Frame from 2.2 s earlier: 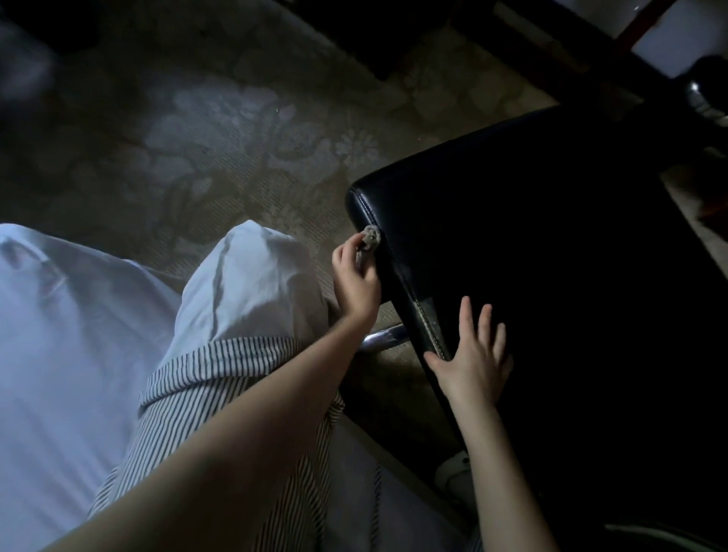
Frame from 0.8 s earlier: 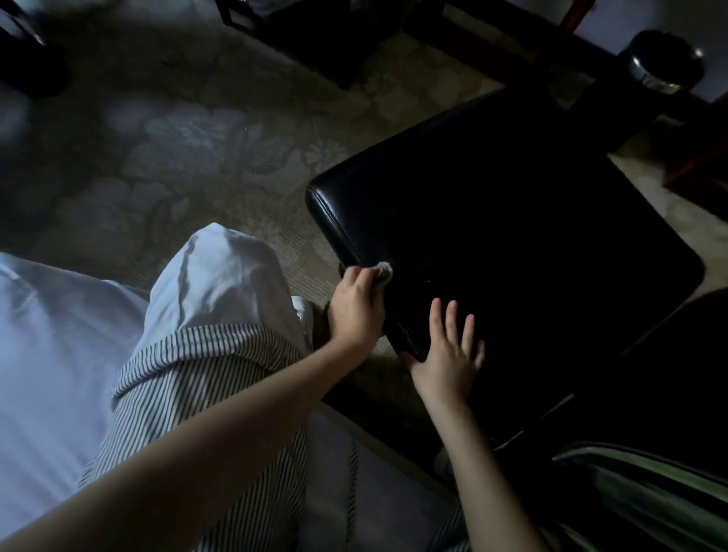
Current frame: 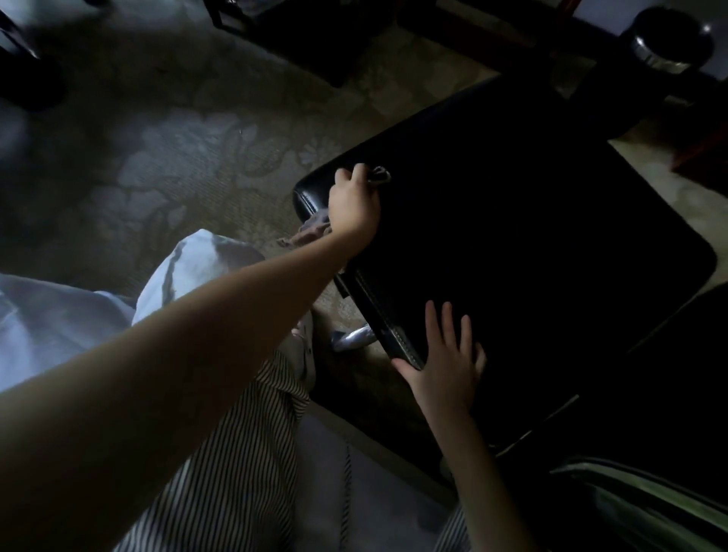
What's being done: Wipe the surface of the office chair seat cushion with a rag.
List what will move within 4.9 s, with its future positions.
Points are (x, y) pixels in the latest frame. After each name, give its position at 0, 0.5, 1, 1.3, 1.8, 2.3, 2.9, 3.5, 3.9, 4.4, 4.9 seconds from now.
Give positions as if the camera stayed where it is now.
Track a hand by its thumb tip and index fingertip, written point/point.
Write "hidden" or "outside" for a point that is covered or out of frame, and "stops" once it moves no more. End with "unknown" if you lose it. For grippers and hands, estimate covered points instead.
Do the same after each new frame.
small grey patterned rag: (318, 224) (357, 286) (346, 276) (352, 278) (368, 287) (402, 328) (427, 401) (352, 302) (384, 365) (404, 377) (430, 393)
black leather office chair: (518, 256) (517, 252) (509, 259) (506, 256) (506, 250) (502, 252) (504, 252) (497, 255) (497, 250) (503, 264) (503, 284)
left hand: (371, 186)/(364, 174) (435, 298)/(431, 280) (346, 288)/(342, 264) (348, 290)/(351, 273) (367, 298)/(362, 279) (392, 337)/(394, 326) (422, 402)/(431, 386) (354, 317)/(357, 292) (392, 378)/(391, 364) (395, 397)/(399, 372) (443, 428)/(457, 414)
right hand: (387, 379)/(428, 315) (388, 389)/(427, 330) (434, 409)/(471, 348) (434, 406)/(468, 343) (434, 399)/(450, 330) (432, 402)/(450, 334) (434, 418)/(450, 349) (421, 412)/(453, 359) (436, 405)/(455, 360) (437, 449)/(459, 392) (449, 473)/(468, 415)

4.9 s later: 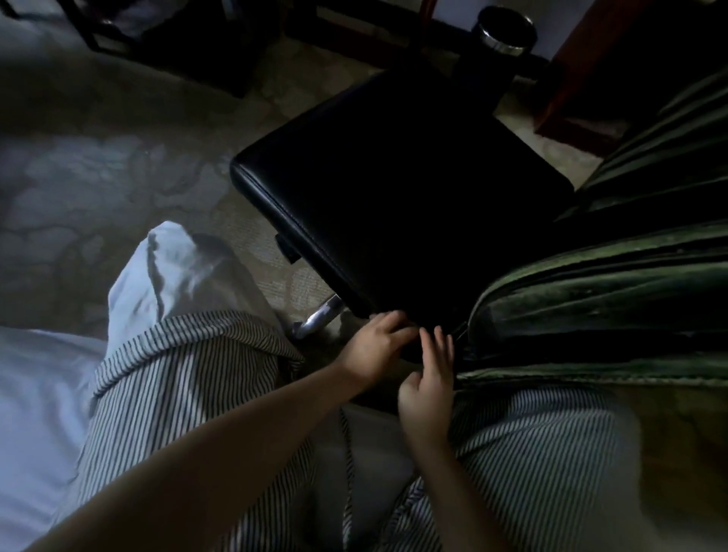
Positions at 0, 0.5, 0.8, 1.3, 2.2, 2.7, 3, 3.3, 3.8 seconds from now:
small grey patterned rag: (392, 321) (438, 299) (477, 267) (482, 309) (415, 301) (419, 301) (415, 287) (400, 303) (334, 281)
black leather office chair: (427, 216) (446, 223) (451, 216) (464, 214) (462, 216) (462, 216) (462, 216) (462, 216) (456, 220)
left hand: (409, 344)/(418, 331) (430, 303)/(433, 286) (471, 269)/(472, 254) (531, 263)/(529, 253) (455, 356)/(476, 356) (486, 318)/(508, 303) (417, 235)/(420, 217) (462, 281)/(460, 267) (323, 242)/(330, 225)
right hand: (422, 375)/(426, 327) (468, 355)/(470, 314) (493, 348)/(490, 327) (501, 344)/(520, 319) (513, 365)/(514, 333) (515, 366)/(516, 351) (511, 345)/(518, 318) (491, 345)/(504, 312) (485, 341)/(502, 311)

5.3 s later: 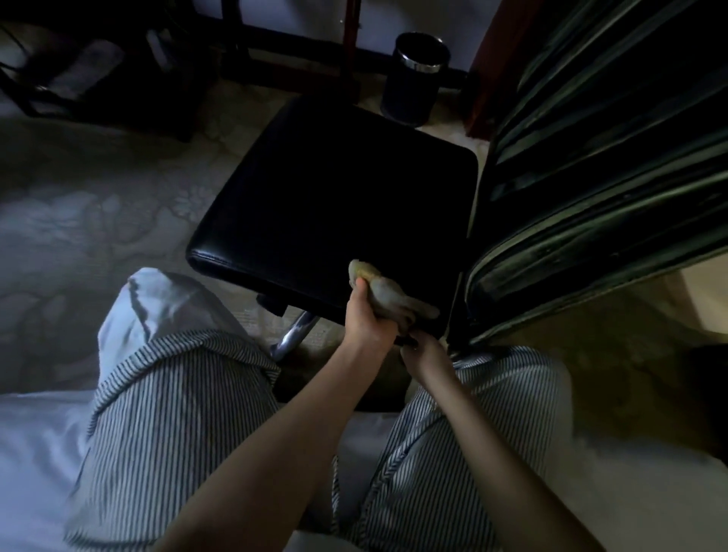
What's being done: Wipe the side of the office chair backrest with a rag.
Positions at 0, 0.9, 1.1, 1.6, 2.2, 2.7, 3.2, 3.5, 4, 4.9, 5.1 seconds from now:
small grey patterned rag: (389, 296) (725, 126) outside (684, 150) (716, 137) (560, 223) (605, 174) (496, 233) (628, 186) (510, 260) (574, 212)
black leather office chair: (387, 222) (421, 213) (420, 200) (418, 219) (405, 210) (388, 225) (396, 232) (378, 234) (397, 239) (403, 224) (391, 222)
left hand: (365, 277)/(384, 285) outside outside outside outside (566, 238)/(581, 222) (625, 172)/(655, 129) (514, 232)/(516, 223) (640, 200)/(661, 156) (514, 270)/(522, 249) (569, 230)/(583, 195)
right hand: (405, 347)/(399, 335) outside outside outside (681, 232)/outside (667, 233)/outside (663, 238)/outside (657, 238)/outside (610, 260)/outside (554, 299)/(707, 268) (536, 300)/(685, 263)

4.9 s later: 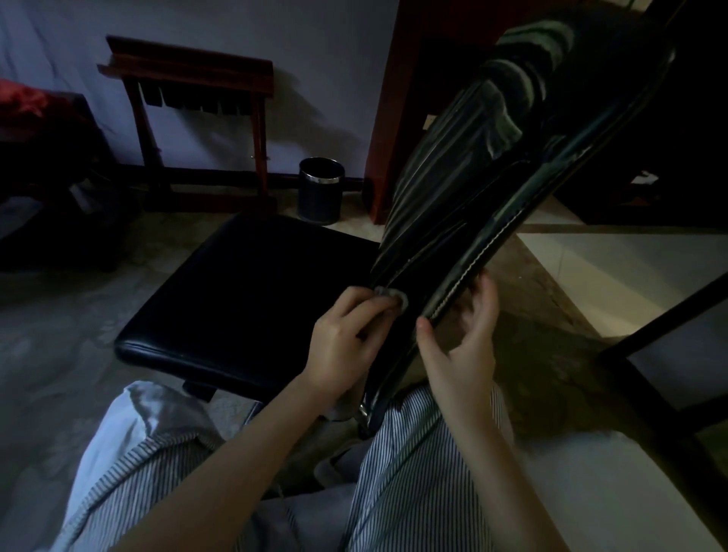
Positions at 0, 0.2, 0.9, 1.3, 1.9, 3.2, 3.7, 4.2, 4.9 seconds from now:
small grey patterned rag: (387, 303) (406, 263) (386, 331) (375, 301) (360, 350) (382, 308) (371, 350) (386, 314) (370, 374)
left hand: (390, 309)/(393, 293) (407, 275)/(408, 252) (394, 345)/(398, 330) (377, 309)/(377, 292) (364, 353)/(361, 347) (384, 316)/(382, 302) (374, 356)/(377, 346) (388, 323)/(389, 308) (372, 382)/(378, 369)
right hand: (419, 321)/(476, 279) (412, 326)/(469, 279) (414, 331)/(474, 287) (404, 340)/(452, 303) (400, 343)/(451, 306) (400, 346)/(449, 302) (396, 348)/(446, 308) (391, 369)/(431, 328) (393, 370)/(430, 333)

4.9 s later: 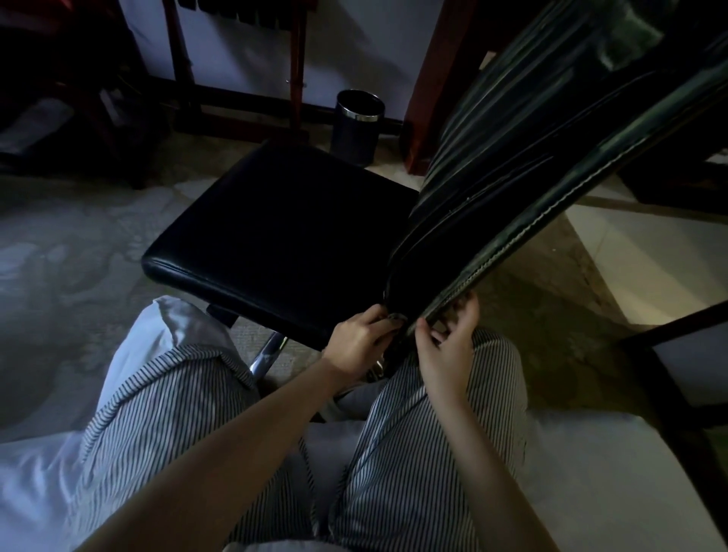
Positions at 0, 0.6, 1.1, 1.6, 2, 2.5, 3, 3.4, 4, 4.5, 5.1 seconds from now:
small grey patterned rag: (394, 321) (385, 271) (380, 303) (390, 332) (398, 270) (415, 294) (431, 291) (533, 217) (444, 296) (580, 206) (491, 250)
black leather office chair: (341, 245) (332, 244) (332, 246) (332, 246) (330, 248) (333, 248) (339, 243) (334, 204) (357, 217) (368, 179) (380, 188)
left hand: (395, 329)/(403, 317) (389, 279)/(389, 272) (384, 310)/(385, 309) (393, 336)/(398, 327) (400, 279)/(401, 268) (418, 302)/(421, 291) (455, 230)/(460, 206) (661, 43)/outside (504, 222)/(520, 201) outside (587, 153)/(606, 113)
right hand: (419, 320)/(465, 288) (418, 320)/(467, 287) (418, 321)/(466, 289) (416, 321)/(465, 288) (417, 320)/(465, 285) (419, 321)/(467, 286) (473, 266)/(523, 219) (582, 181)/(694, 96) (573, 186)/(686, 108) (637, 153)/outside (621, 174)/outside

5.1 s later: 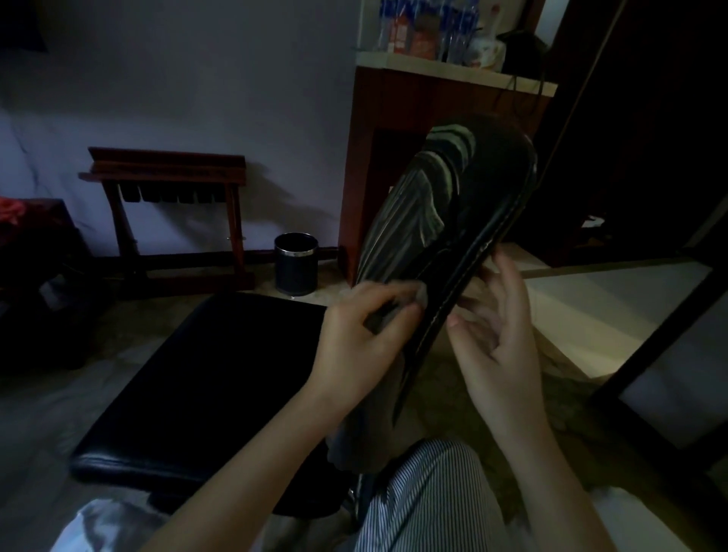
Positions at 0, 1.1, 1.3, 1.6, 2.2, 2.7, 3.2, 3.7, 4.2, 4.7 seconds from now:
small grey patterned rag: (379, 393) (364, 435) (388, 420) (383, 444) (401, 417) (373, 404) (374, 331) (363, 409) (383, 309) (392, 368)
black leather office chair: (273, 370) (270, 393) (274, 392) (271, 388) (273, 392) (271, 388) (260, 389) (263, 383) (252, 383) (269, 377)
left hand: (420, 307)/(423, 278) (388, 356)/(394, 336) (407, 324)/(411, 301) (393, 362)/(397, 339) (410, 322)/(411, 300) (386, 383)/(390, 368) (387, 321)/(391, 294) (433, 313)/(450, 298) (416, 328)/(433, 328) (406, 373)/(421, 364)
right hand: (446, 317)/(495, 244) (411, 372)/(450, 316) (411, 375)/(444, 319) (408, 374)/(447, 326) (410, 386)/(425, 325) (415, 388)/(437, 337) (424, 387)/(429, 341) (427, 372)/(436, 323) (422, 376)/(435, 325) (412, 394)/(429, 343)

